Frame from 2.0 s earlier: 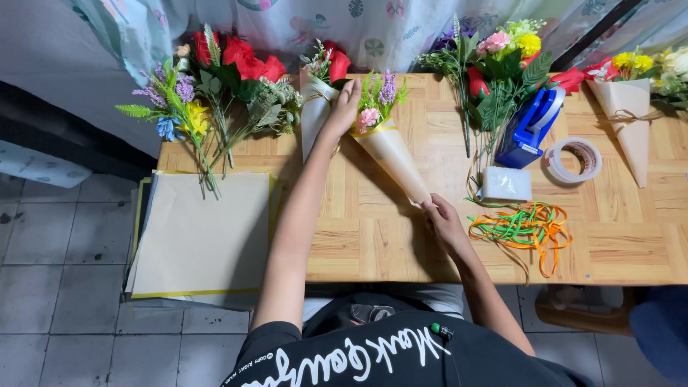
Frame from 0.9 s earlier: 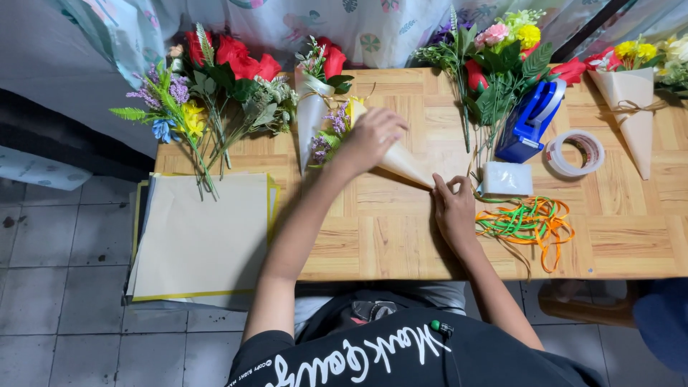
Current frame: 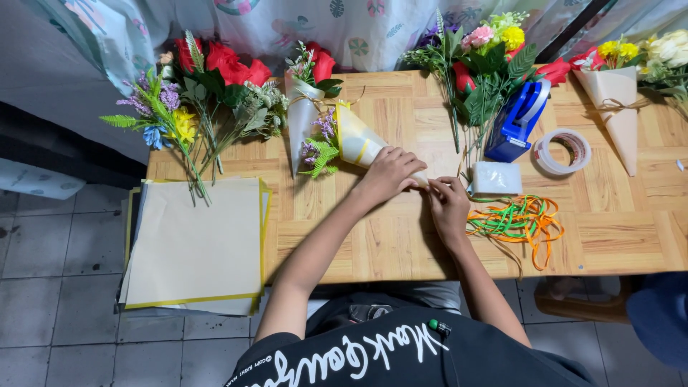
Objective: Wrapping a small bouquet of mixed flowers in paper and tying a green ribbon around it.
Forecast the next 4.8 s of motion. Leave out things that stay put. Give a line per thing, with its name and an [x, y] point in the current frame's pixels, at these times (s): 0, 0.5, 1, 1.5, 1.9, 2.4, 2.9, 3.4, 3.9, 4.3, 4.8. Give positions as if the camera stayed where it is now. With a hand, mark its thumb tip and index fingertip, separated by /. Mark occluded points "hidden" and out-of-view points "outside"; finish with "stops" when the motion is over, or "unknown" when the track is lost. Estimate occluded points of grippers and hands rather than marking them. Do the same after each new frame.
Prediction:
left hand: [418, 184]/[421, 168] [420, 183]/[421, 176] [418, 181]/[417, 174] [417, 185]/[414, 174] [415, 191]/[412, 174] [416, 190]/[412, 180] [411, 197]/[410, 183] [413, 179]/[409, 175] [386, 141]/[379, 132] [410, 209]/[417, 183] [409, 199]/[407, 173]
right hand: [428, 187]/[430, 181] [427, 186]/[425, 184] [426, 188]/[425, 186] [421, 188]/[419, 186] [424, 190]/[423, 187] [423, 192]/[418, 190] [421, 197]/[416, 193] [422, 190]/[421, 186] stops

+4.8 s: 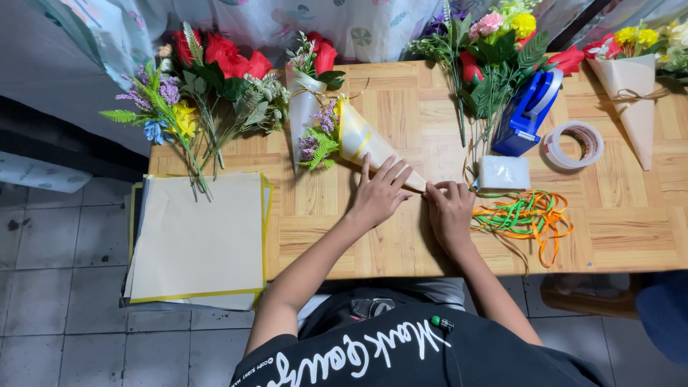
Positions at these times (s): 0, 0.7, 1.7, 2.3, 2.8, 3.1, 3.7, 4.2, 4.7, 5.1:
piece of clear tape: hidden hidden [545, 117] [542, 122] [533, 130] [528, 136] [519, 148] [483, 158] [408, 166] [402, 166]
left hand: [413, 196]/[411, 168] [411, 192]/[406, 166] [409, 191]/[406, 165] [409, 190]/[406, 165] [409, 191]/[405, 165] [408, 192]/[405, 165] [409, 192]/[405, 167] [410, 191]/[406, 162] [409, 188]/[400, 153] [408, 188]/[401, 153]
right hand: [425, 191]/[426, 186] [481, 166]/[480, 162] [539, 121]/[537, 131] [539, 126]/[541, 130] [533, 138]/[533, 140] [524, 142]/[526, 142] [520, 148]/[523, 149] [485, 153]/[488, 151] [409, 160]/[409, 158] [405, 162]/[405, 159]

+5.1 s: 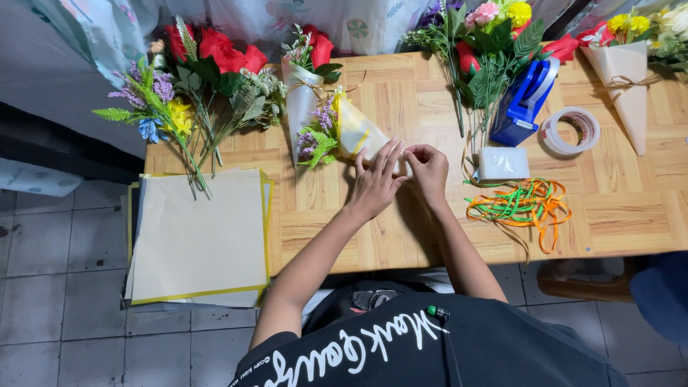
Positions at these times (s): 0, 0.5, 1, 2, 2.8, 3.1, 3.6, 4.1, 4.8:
mixed flower bouquet in yellow-edged cream paper cone: [365, 138] [365, 137] [365, 137] [362, 139] [364, 139] [360, 137] [364, 137] [379, 130] [384, 141]
left hand: [411, 178]/[403, 143] [409, 179]/[400, 157] [411, 180]/[400, 158] [360, 136]/[356, 125] [353, 114]/[346, 105] [339, 112]/[324, 113] [344, 106]/[338, 108] [290, 93]/[302, 88] [347, 124]/[353, 110]
right hand: [406, 152]/[405, 149] [406, 156]/[407, 154] [416, 158]/[410, 152] [399, 175]/[407, 154] [399, 175]/[406, 154] [401, 173]/[406, 153] [404, 176]/[412, 155] [415, 167]/[405, 160] [410, 167]/[390, 187]

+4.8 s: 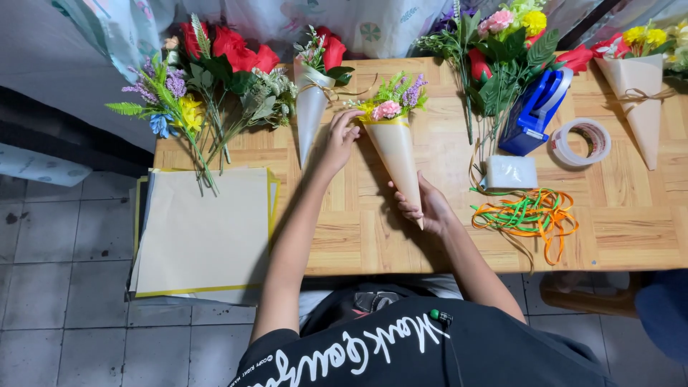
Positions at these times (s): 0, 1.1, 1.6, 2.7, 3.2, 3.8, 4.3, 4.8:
left hand: [356, 124]/[363, 111] [359, 118]/[360, 122] [357, 117]/[360, 122] [352, 113]/[355, 119] [352, 114]/[356, 119] [369, 119]/[368, 118] [383, 121]/[377, 119] [382, 133]/[381, 129]
right hand: [417, 169]/[396, 189] [409, 198]/[419, 196] [404, 211]/[420, 218] [409, 224]/[410, 233] [407, 224]/[406, 237] [413, 145]/[410, 140] [392, 126]/[396, 118] [392, 135]/[398, 129]

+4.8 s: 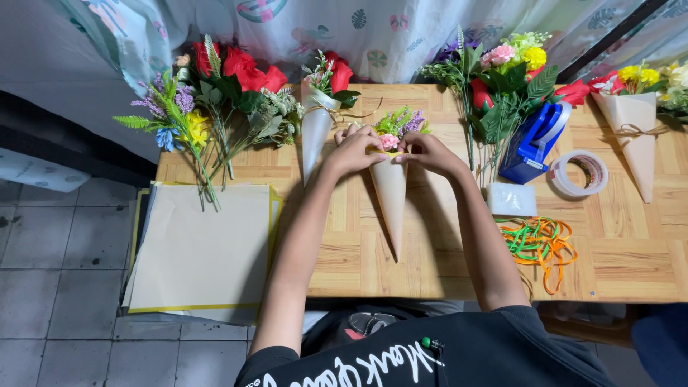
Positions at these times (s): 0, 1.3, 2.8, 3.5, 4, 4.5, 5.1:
mixed flower bouquet in yellow-edged cream paper cone: [390, 173] [389, 157] [388, 155] stops
left hand: [385, 158]/[383, 154] [382, 201]/[357, 173] [384, 213]/[376, 216] [387, 126]/[382, 129] [396, 131]/[387, 134] [354, 140]/[353, 134] [371, 162]/[364, 144]
right hand: [395, 161]/[400, 155] [403, 167]/[416, 148] [402, 170]/[417, 149] [395, 171]/[402, 149] stops

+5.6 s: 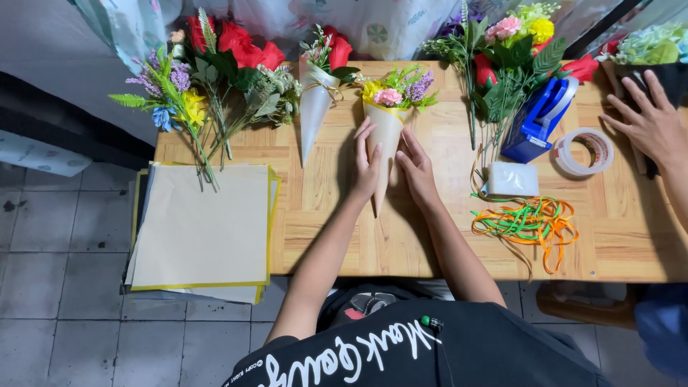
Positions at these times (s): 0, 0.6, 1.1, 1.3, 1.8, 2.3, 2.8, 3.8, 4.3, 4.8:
green ribbon: hidden hidden [522, 218] [519, 221] [517, 217] [418, 170] [368, 165] [341, 174] [340, 174] [350, 160]
left hand: [378, 143]/[375, 124] [370, 145]/[365, 129] [431, 190]/[439, 184] [446, 203]/[451, 191] [447, 191]/[445, 189] [327, 138]/[328, 138] [248, 140]/[249, 138] [296, 147]/[279, 126] [343, 175]/[342, 174] [369, 157]/[370, 159]
right hand: [398, 154]/[406, 129] [473, 202]/[474, 195] [463, 190]/[465, 190] [455, 186]/[457, 186] [446, 193]/[449, 180] [471, 189]/[467, 185] [489, 193]/[485, 190] [417, 182]/[411, 176] [360, 173]/[361, 177] [403, 160]/[401, 153]

